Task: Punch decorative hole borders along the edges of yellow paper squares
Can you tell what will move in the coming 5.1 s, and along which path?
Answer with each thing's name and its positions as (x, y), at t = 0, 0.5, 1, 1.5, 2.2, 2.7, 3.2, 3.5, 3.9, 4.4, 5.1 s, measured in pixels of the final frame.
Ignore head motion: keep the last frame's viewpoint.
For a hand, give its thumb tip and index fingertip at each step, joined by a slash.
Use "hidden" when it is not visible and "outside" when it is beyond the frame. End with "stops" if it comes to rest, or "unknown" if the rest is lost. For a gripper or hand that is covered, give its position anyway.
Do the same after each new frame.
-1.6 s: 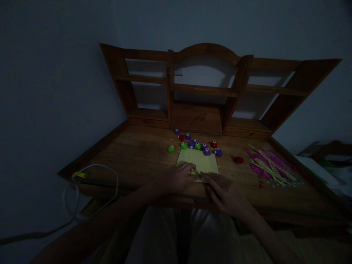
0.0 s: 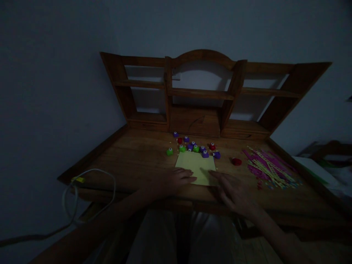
left hand: (184, 183)/(197, 180) (183, 185)/(196, 180) (180, 187)/(193, 182) (193, 170)/(189, 172) (194, 168)/(191, 168) (191, 173)/(195, 168) (189, 177)/(193, 169) (188, 175)/(192, 168) (187, 176)/(190, 170) (193, 176)/(195, 171) (192, 177)/(198, 172)
right hand: (220, 189)/(211, 173) (214, 195)/(204, 180) (224, 190)/(217, 178) (230, 180)/(226, 174) (228, 183)/(227, 177) (228, 184)/(228, 178) (227, 180)/(225, 174) (199, 176)/(197, 171) (190, 178)/(191, 178) (189, 177)/(189, 179) (193, 178)/(193, 177)

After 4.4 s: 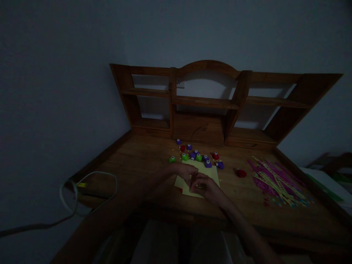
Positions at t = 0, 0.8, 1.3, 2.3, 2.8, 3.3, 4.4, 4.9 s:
narrow punched yellow paper strip: (199, 187) (195, 188) (197, 186) (201, 188) (198, 191) (203, 189) (206, 195) (263, 180)
right hand: (191, 190)/(192, 191) (195, 191)/(195, 190) (202, 194)/(199, 188) (204, 196)/(200, 187) (203, 193)/(202, 192) (206, 195)/(204, 191) (214, 199)/(213, 198) (267, 188)/(266, 190)

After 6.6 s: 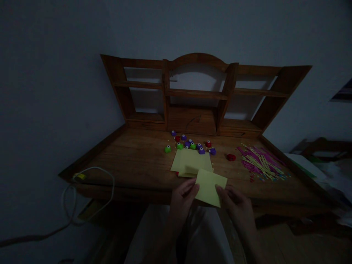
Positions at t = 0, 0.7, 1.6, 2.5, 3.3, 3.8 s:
small yellow paper square: (211, 188) (214, 190) (215, 193) (219, 195) (216, 195) (215, 196)
left hand: (199, 185)/(200, 181) (199, 188)/(199, 188) (198, 192)/(200, 192) (196, 189)/(198, 190) (198, 193)/(199, 196) (196, 194)/(199, 197)
right hand: (219, 188)/(217, 191) (213, 194)/(212, 199) (213, 196)/(211, 200) (217, 198)/(215, 202) (214, 199)/(212, 203) (213, 200)/(212, 205)

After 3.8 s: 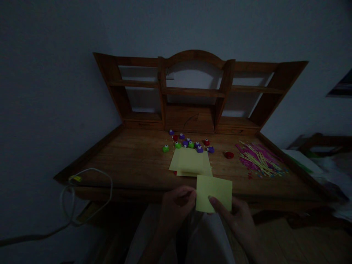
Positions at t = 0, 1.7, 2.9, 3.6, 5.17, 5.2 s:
small yellow paper square: (213, 194) (236, 217) (208, 199) (222, 199) (238, 201) (238, 201)
left hand: (194, 193)/(197, 196) (255, 185)/(252, 183) (191, 198)/(191, 198) (196, 205)/(199, 205) (162, 185)/(161, 185) (165, 186)/(164, 186)
right hand: (211, 198)/(210, 204) (236, 217)/(230, 219) (214, 205)/(209, 201) (220, 198)/(222, 205) (242, 200)/(242, 217) (240, 199)/(241, 218)

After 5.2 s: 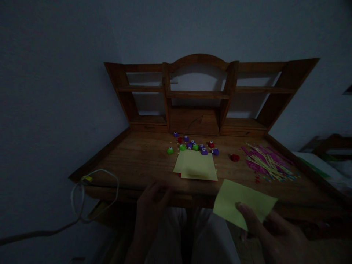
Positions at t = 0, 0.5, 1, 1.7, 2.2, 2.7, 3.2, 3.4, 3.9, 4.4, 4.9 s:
small yellow paper square: (243, 205) (287, 215) (270, 220) (212, 202) (195, 180) (206, 209) (192, 169) (193, 151) (203, 134) (202, 136) (202, 137)
green craft punch: (170, 150) (170, 150) (170, 150) (170, 150) (170, 150) (170, 150) (170, 150) hidden hidden hidden (190, 135)
left hand: (169, 188)/(168, 188) (258, 170)/(262, 175) (214, 199)/(224, 199) (201, 199)/(202, 209) (180, 189)/(188, 183) (199, 201)/(202, 201) (175, 173)/(180, 168) (176, 157)/(173, 147) unknown
right hand: (244, 204)/(246, 223) (290, 220)/(280, 220) (267, 223)/(259, 219) (258, 205)/(256, 208) (257, 212)/(261, 199) unknown

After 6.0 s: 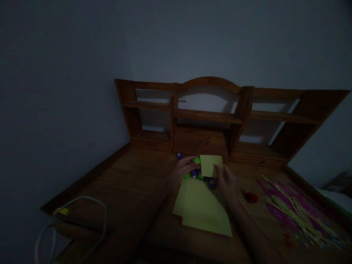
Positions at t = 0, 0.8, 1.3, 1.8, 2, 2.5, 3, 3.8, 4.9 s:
small yellow paper square: (212, 166) (208, 170) (206, 176) (206, 177) (206, 177) (208, 177) (210, 174) stops
green craft punch: (196, 161) (197, 163) (197, 165) (196, 166) (196, 167) (197, 166) (191, 159) (197, 168) (197, 169)
left hand: (197, 163)/(199, 158) (199, 166)/(201, 159) (200, 170)/(201, 163) (200, 170)/(200, 164) (202, 170)/(201, 165) (202, 168)/(201, 165) (191, 157)/(192, 156) (199, 169)/(201, 166) (200, 171)/(202, 167)
right hand: (217, 168)/(218, 175) (212, 170)/(210, 170) (208, 172)/(206, 171) (207, 172)/(205, 171) (206, 173)/(205, 171) (208, 172)/(206, 171) (210, 170)/(209, 171) (211, 168)/(210, 169) (211, 169)/(211, 169)

